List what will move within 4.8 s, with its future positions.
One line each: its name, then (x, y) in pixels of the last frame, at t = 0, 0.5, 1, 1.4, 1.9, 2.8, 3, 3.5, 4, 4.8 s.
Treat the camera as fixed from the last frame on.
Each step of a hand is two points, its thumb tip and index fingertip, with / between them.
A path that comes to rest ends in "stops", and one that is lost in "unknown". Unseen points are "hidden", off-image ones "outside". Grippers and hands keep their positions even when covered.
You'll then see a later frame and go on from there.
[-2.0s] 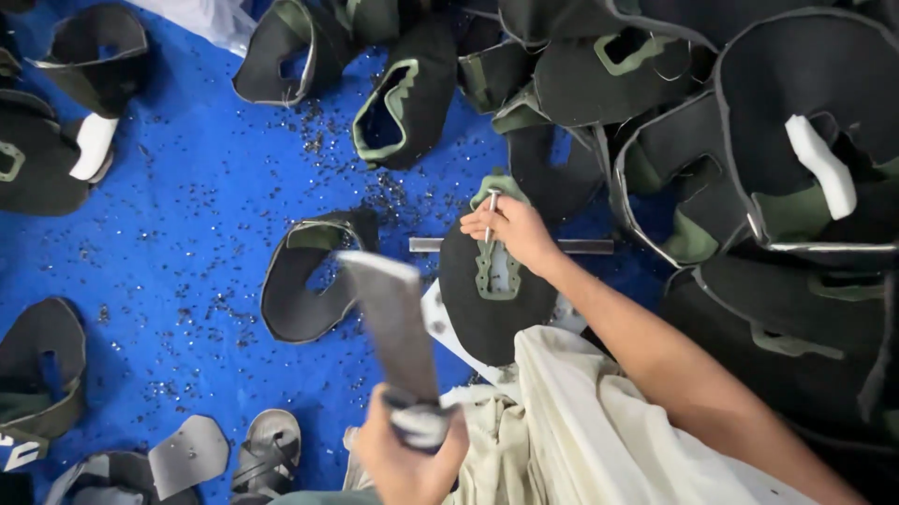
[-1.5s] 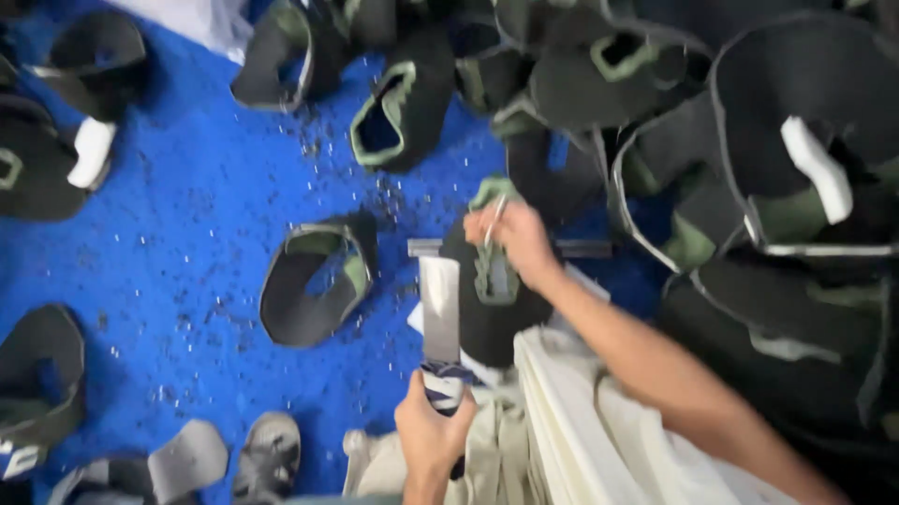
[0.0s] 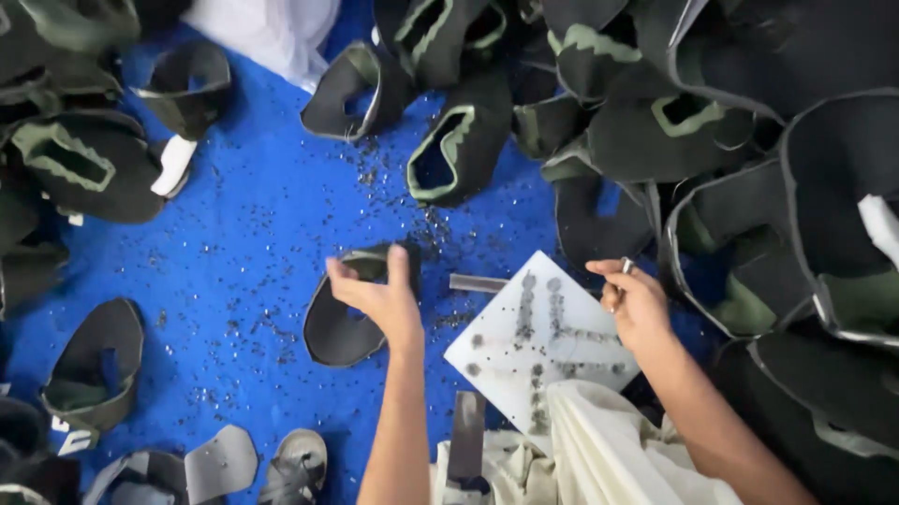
flat metal bar with wrapped handle: (466, 446) (466, 446) (466, 446) (466, 446) (466, 446) (466, 446) (467, 443) (468, 438) (468, 434) (396, 420)
small metal hole punch: (622, 278) hidden hidden hidden hidden hidden (581, 367) (584, 330) (587, 292) (538, 311)
black shoe upper with green trim: (358, 306) (524, 327) (539, 278) (537, 305) (555, 294) (545, 273) (539, 317) (536, 307) stops
left hand: (378, 254)/(339, 252) (495, 382)/(482, 346) (499, 302)/(517, 277) (524, 403)/(540, 357) (492, 328)/(477, 293) (492, 324)/(523, 292) (508, 383)/(529, 337) (531, 428)/(523, 372) (491, 489)/(443, 434) outside/(409, 462)
right hand: (609, 274)/(598, 265) (566, 327)/(555, 314) (589, 276)/(553, 240) (583, 366)/(558, 327) (632, 322)/(622, 299) (594, 295)/(567, 260) (592, 356)/(564, 319) (570, 328)/(566, 317) (572, 291)/(564, 289) (539, 316)/(528, 312)

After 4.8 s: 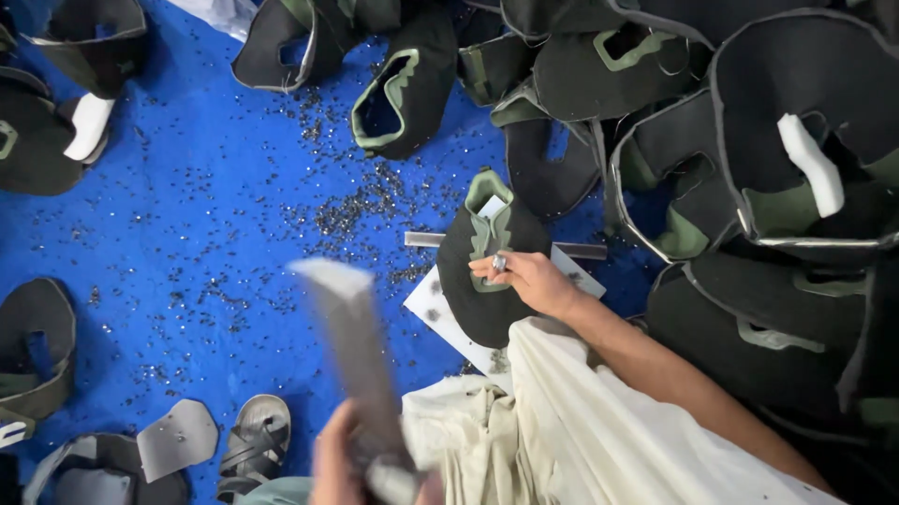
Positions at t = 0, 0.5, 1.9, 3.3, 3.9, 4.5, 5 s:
flat metal bar with wrapped handle: (360, 379) (440, 341) (440, 327) (435, 320) (384, 442) (294, 458) (414, 351)
small metal hole punch: (497, 267) (527, 226) (524, 201) (521, 197) (474, 262) (478, 239) (484, 229)
left hand: (417, 461)/(378, 422) (472, 402)/(444, 393) (473, 386)/(446, 375) (469, 364)/(446, 351) (389, 496)/(391, 486) (431, 459)/(398, 465) (452, 404)/(423, 400)
right hand: (498, 271)/(487, 268) (509, 235)/(501, 244) (501, 213)/(496, 215) (510, 202)/(505, 197) (467, 274)/(464, 274) (471, 246)/(465, 251) (474, 229)/(469, 237)

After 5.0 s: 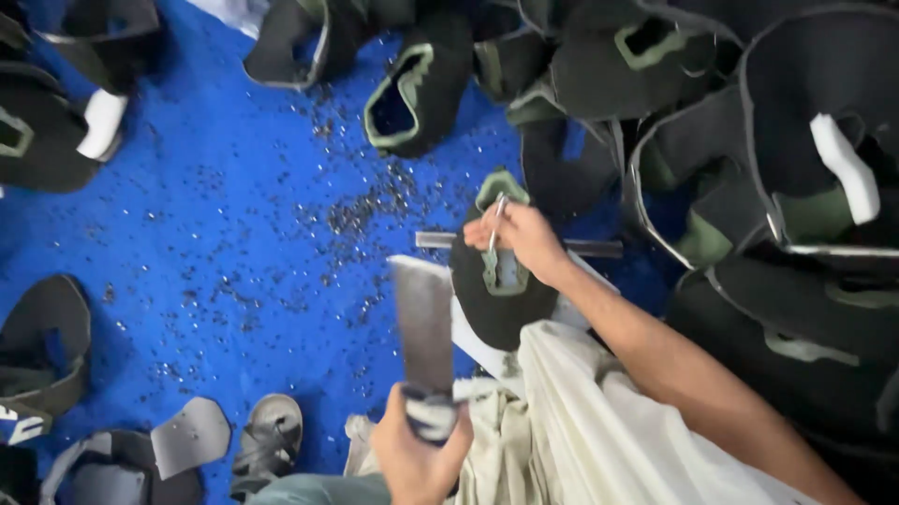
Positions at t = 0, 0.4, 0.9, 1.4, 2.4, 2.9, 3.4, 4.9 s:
flat metal bar with wrapped handle: (426, 348) (472, 299) (403, 394) (421, 352) (434, 362) (439, 366) (439, 366) hidden
small metal hole punch: (496, 223) (496, 218) (497, 213) (499, 200) (578, 224) (580, 220) (542, 255) hidden
black shoe upper with green trim: (503, 267) (503, 267) (503, 267) (503, 267) (506, 200) outside hidden hidden
black shoe upper with green trim: (417, 87) (417, 87) (417, 87) (417, 87) (417, 87) (427, 118) (471, 270) (503, 228)
left hand: (464, 401)/(435, 397) (477, 371)/(448, 352) (411, 457)/(393, 450) (465, 414)/(435, 407) (457, 198)/(433, 181) (439, 186)/(425, 166) (426, 255)/(401, 241) (440, 246)/(438, 233)
right hand: (486, 223)/(481, 231) (484, 247)/(472, 243) (487, 220)/(482, 223) (496, 186)/(486, 195) (584, 206)/(569, 211) (573, 216)/(549, 217) (509, 259)/(501, 230) (573, 255)/(552, 218)

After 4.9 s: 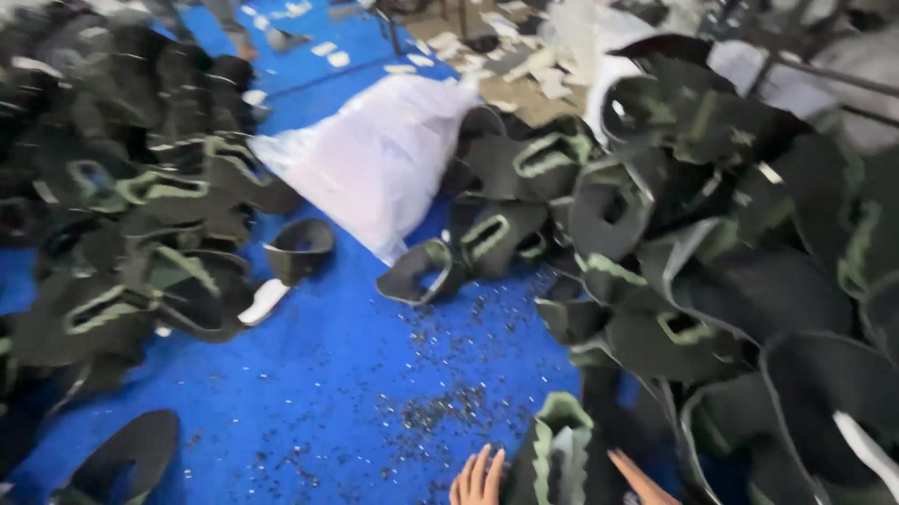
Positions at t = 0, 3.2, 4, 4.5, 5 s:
small metal hole punch: hidden (596, 473) (576, 486) (584, 504) hidden
black shoe upper with green trim: (562, 460) (569, 493) stops
left hand: (496, 465)/(497, 450) outside outside unknown
right hand: outside/(611, 460) (583, 474)/(567, 468) (567, 497)/(565, 495) (570, 499)/(552, 484) outside/(558, 499)

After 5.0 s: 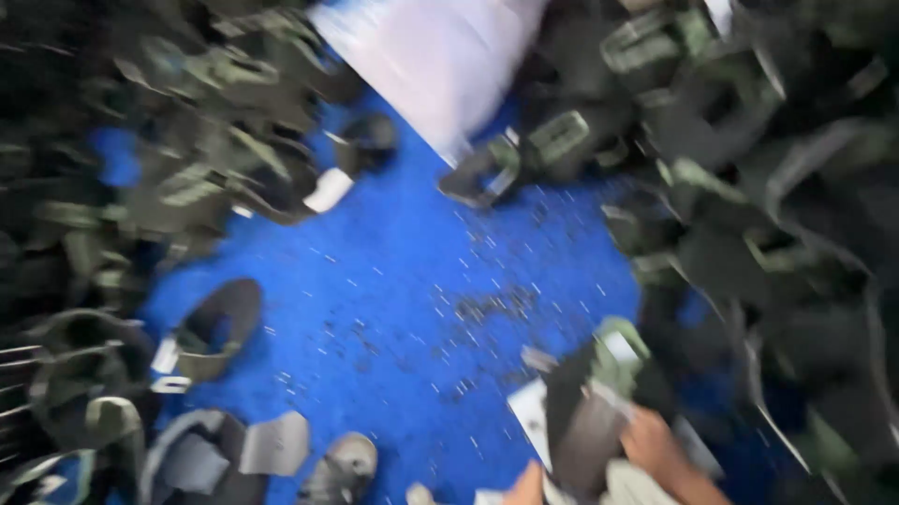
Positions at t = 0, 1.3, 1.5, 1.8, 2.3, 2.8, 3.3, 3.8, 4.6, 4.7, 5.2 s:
flat metal bar with wrapped handle: (587, 446) (552, 436) (496, 425) (581, 440) (530, 467) (537, 442) (517, 467) (510, 450) (531, 449) (506, 453) (543, 430)
small metal hole punch: hidden (642, 368) (629, 364) (621, 388) (631, 353) (641, 356) (635, 342) (636, 344) (598, 381) (601, 369) (590, 380)
left hand: outside/(537, 465) outside/(541, 482) outside/(522, 483) (583, 499)/(556, 474) outside/(529, 472) outside/(534, 493) outside outside/(507, 492) outside/(518, 495) outside/(508, 504) (550, 502)/(525, 474)
right hand: (617, 427)/(596, 401) (635, 370)/(622, 367) (627, 358)/(618, 359) (616, 381)/(604, 364) (626, 350)/(616, 352) (637, 344)/(627, 352) (631, 342)/(621, 340) (642, 335)/(629, 333) (588, 379)/(579, 378) (598, 359)/(591, 365) (589, 381)/(578, 371)

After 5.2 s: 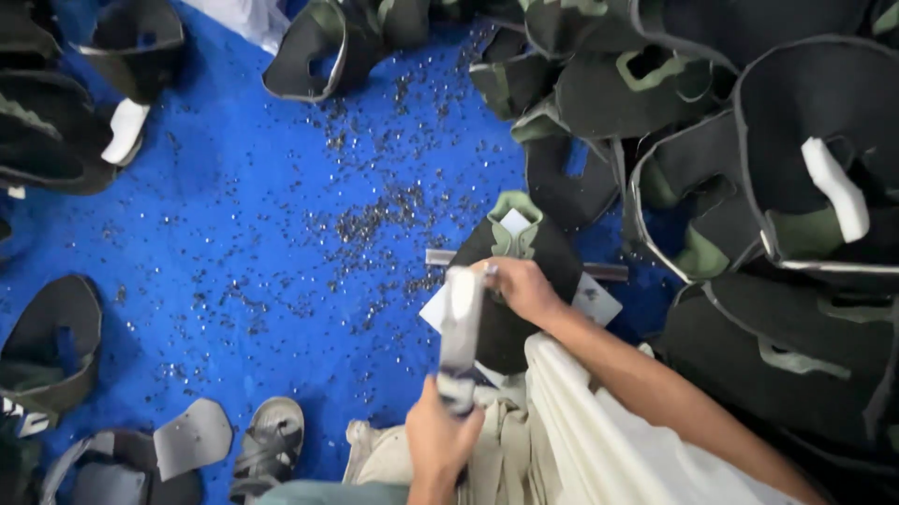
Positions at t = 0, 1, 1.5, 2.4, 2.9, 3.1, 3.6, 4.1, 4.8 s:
flat metal bar with wrapped handle: (459, 337) (321, 383) (462, 361) (459, 394) stops
small metal hole punch: (492, 274) (505, 226) (522, 215) (594, 225) (591, 241) (597, 249) (585, 264) (587, 162) hidden
black shoe upper with green trim: (317, 52) (317, 52) (317, 52) (317, 52) (317, 52) (317, 52) (526, 285) (524, 168) (521, 270)
left hand: (476, 404)/(448, 389) (466, 428)/(412, 426) (480, 420)/(453, 405) (454, 413)/(419, 384) (372, 124)/(345, 103) (382, 106)/(366, 82) (488, 358)/(497, 358) (480, 190)/(492, 159) (505, 363)/(518, 322)
right hand: (491, 275)/(479, 269) (500, 225)/(496, 230) (517, 205)/(506, 218) (596, 207)/(577, 215) (602, 221)/(582, 232) (608, 229)/(589, 240) (567, 263)/(559, 268) (554, 183)/(549, 149) (560, 313)/(541, 290)

